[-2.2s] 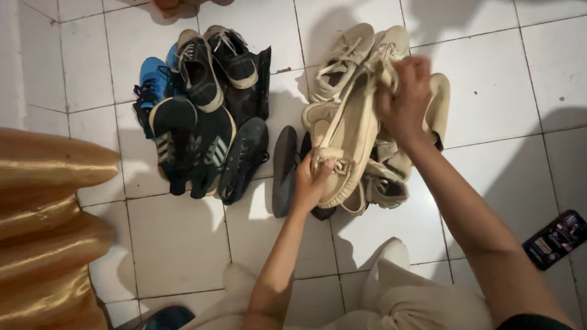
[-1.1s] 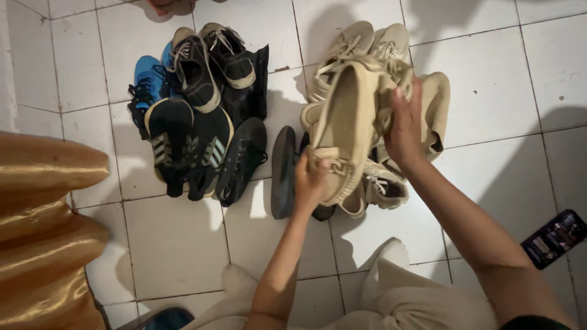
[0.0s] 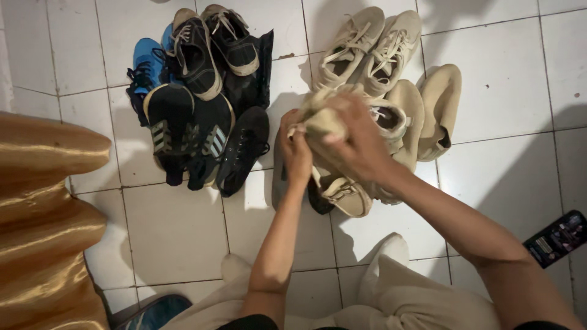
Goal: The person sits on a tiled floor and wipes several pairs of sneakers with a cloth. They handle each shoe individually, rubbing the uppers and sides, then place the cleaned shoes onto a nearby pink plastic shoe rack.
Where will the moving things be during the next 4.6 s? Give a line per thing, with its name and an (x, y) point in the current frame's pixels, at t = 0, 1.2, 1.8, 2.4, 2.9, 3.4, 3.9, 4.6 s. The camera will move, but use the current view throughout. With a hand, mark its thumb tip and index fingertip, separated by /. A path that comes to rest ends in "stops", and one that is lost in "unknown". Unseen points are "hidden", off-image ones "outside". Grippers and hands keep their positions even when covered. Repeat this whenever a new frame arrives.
beige loafer with buckle: (332, 174) (315, 158) (345, 198) (283, 153) (330, 189) (295, 173) (271, 159) (322, 173)
beige cleaning cloth: (326, 119) (329, 167) (307, 143) (316, 181) (303, 127) (309, 189) (334, 216) (313, 137)
left hand: (300, 126)/(299, 113) (281, 129)/(286, 122) (287, 139)/(295, 131) (235, 137)/(261, 127) (285, 137)/(300, 124) (253, 135)/(284, 135) (211, 120)/(240, 107) (294, 132)/(285, 122)
right hand: (326, 139)/(329, 105) (330, 161)/(324, 146) (310, 152)/(309, 138) (330, 197)/(324, 185) (303, 126)/(302, 115) (306, 194)/(299, 189) (337, 225)/(323, 216) (313, 154)/(307, 136)

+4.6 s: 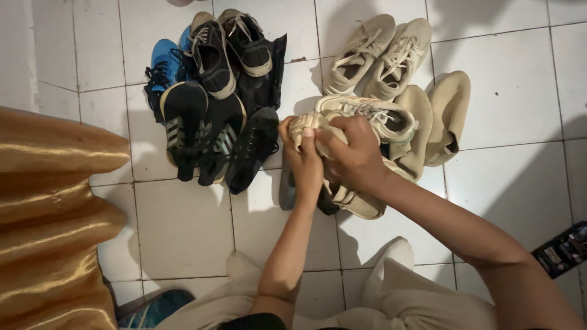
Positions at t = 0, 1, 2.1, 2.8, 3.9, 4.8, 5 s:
beige loafer with buckle: (332, 170) (321, 146) (296, 141) (365, 131) (327, 128) (323, 107) (336, 125)
beige cleaning cloth: (326, 133) (346, 163) (389, 145) (408, 151) (338, 161) (336, 158) (351, 123)
left hand: (307, 128)/(297, 118) (292, 133)/(293, 122) (235, 136)/(239, 127) (341, 162)/(326, 126) (311, 135)/(305, 122) (310, 124)/(303, 111) (319, 131)/(315, 120)
right hand: (324, 150)/(320, 131) (339, 172)/(345, 154) (393, 131)/(391, 127) (387, 126)/(381, 100) (339, 177)/(336, 160) (338, 172)/(337, 156) (339, 132)/(353, 120)

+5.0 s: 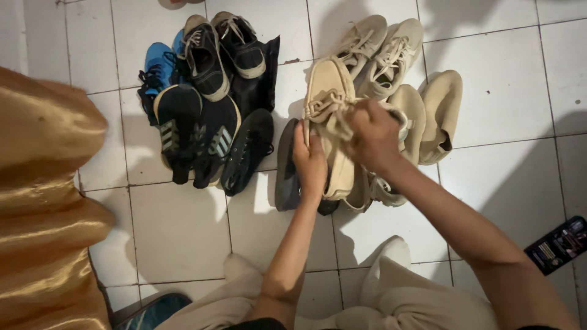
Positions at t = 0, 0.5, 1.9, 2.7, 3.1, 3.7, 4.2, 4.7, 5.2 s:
beige loafer with buckle: (330, 124) (319, 122) (339, 144) (330, 142) (338, 155) (338, 158) (339, 156) (336, 148) (343, 149)
beige cleaning cloth: (345, 121) (332, 161) (359, 98) (359, 161) (373, 114) (338, 146) (387, 157) (376, 153) (355, 161)
left hand: (313, 130)/(309, 119) (303, 133)/(300, 125) (347, 161)/(330, 138) (338, 160)/(308, 133) (348, 167)/(324, 131) (341, 173)/(318, 140) (342, 169)/(318, 143) (337, 168)/(319, 148) (339, 169)/(321, 143)
right hand: (333, 130)/(346, 117) (336, 172)/(334, 158) (365, 97)/(366, 83) (351, 162)/(357, 155) (370, 121)/(376, 101) (342, 155)/(339, 142) (384, 160)/(391, 148) (342, 170)/(330, 149) (360, 171)/(358, 158)

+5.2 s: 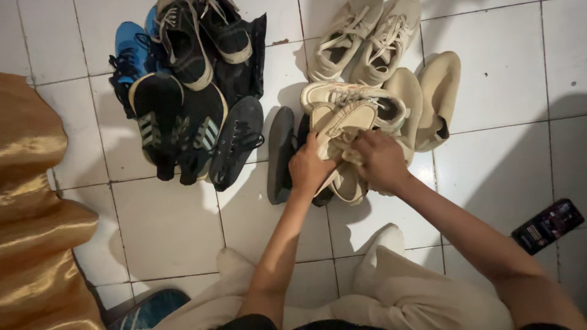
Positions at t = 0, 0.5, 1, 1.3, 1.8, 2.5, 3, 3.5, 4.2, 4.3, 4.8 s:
beige loafer with buckle: (339, 138) (337, 148) (333, 137) (334, 147) (333, 150) (339, 145) (300, 145) (296, 141) outside outside outside
beige loafer with buckle: (348, 182) (348, 182) (348, 182) (348, 182) (348, 182) (348, 182) (348, 182) (337, 139) (403, 44) (396, 27) outside
beige cleaning cloth: (351, 149) (382, 140) (382, 126) (372, 131) (372, 141) (396, 140) (376, 142) (399, 120) stops
left hand: (335, 159)/(316, 132) (338, 139)/(338, 114) (327, 125)/(316, 114) (331, 128)/(324, 118) (324, 128)/(319, 123) (327, 132)/(319, 125) (283, 137)/(265, 124) (307, 161)/(285, 149) (236, 17)/(250, 26) outside outside
right hand: (357, 161)/(356, 148) (390, 124)/(390, 121) (397, 136)/(396, 101) (349, 161)/(338, 138) (335, 161)/(332, 143) (406, 139)/(387, 128) (372, 149)/(377, 125) (344, 189)/(359, 174) (400, 99)/(383, 82) (396, 86)/(381, 69) outside

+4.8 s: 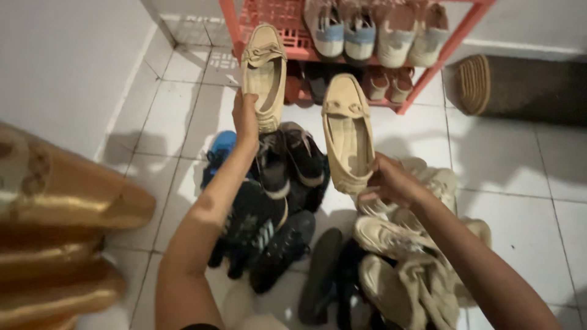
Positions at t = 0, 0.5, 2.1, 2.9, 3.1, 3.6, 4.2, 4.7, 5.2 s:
beige loafer with buckle: (264, 78) (263, 54) (274, 33) (263, 35) (263, 35) hidden hidden hidden hidden
beige loafer with buckle: (349, 133) (271, 27) (268, 12) hidden hidden hidden hidden hidden hidden
left hand: (252, 96)/(252, 86) (245, 64)/(250, 61) (279, 34)/(255, 16) unknown
right hand: (372, 166)/(357, 161) (320, 59)/(308, 66) (293, 34)/(299, 13) (367, 41)/(376, 20) (363, 42)/(374, 23) (358, 73)/(378, 44) (435, 191)/(460, 160) (403, 231)/(401, 216) (390, 240)/(393, 222)

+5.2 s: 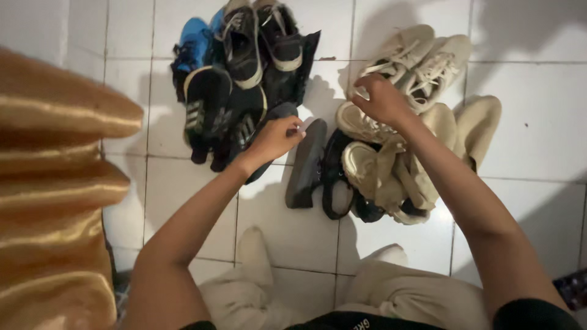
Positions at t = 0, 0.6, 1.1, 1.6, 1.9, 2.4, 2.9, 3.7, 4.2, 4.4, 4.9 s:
beige cleaning cloth: (399, 174) (399, 174) (399, 174) (399, 174) (399, 174) (407, 175) (397, 165) (376, 113) (309, 133) (312, 137) (312, 138)
off-white lace-up sneaker: (394, 57) (386, 65) (319, 68) (308, 134) (294, 143) (265, 138) (266, 135) (267, 128) (267, 131) (265, 131) (273, 135)
left hand: (302, 134)/(300, 125) (307, 128)/(305, 117) (289, 134)/(277, 90) (290, 182)/(278, 142) (275, 184)/(266, 142) (255, 176)/(238, 142) (252, 164)/(239, 139) (252, 143)/(243, 130) (251, 136)/(241, 133) (249, 136)/(240, 133) (261, 134)/(251, 125)
right hand: (355, 98)/(359, 82) (365, 96)/(364, 90) (317, 128)/(318, 121) (281, 184)/(282, 174) (316, 148)/(316, 135) (387, 135)/(396, 107) (398, 138)/(397, 131) (363, 93)/(359, 94) (259, 136)/(268, 109) (267, 133)/(272, 115) (294, 124)/(301, 114)

